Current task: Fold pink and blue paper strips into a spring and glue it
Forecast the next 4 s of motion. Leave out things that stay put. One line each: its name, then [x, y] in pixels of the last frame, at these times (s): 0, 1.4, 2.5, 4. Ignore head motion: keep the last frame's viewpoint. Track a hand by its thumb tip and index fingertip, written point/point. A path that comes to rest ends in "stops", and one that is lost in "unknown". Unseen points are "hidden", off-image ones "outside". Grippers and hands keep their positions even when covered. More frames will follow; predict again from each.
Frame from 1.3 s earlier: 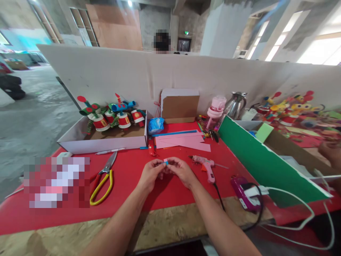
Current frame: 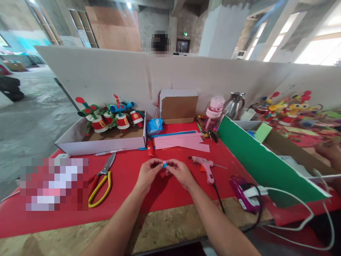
pink hot glue gun: [205, 165] [205, 165] [205, 165] [196, 162]
left hand: [165, 164]/[164, 162] [164, 166]/[172, 164] [167, 163]/[166, 164] [165, 164]/[164, 165]
right hand: [164, 166]/[164, 164] [170, 162]/[171, 163] [165, 164]/[168, 162] [195, 169]/[194, 171]

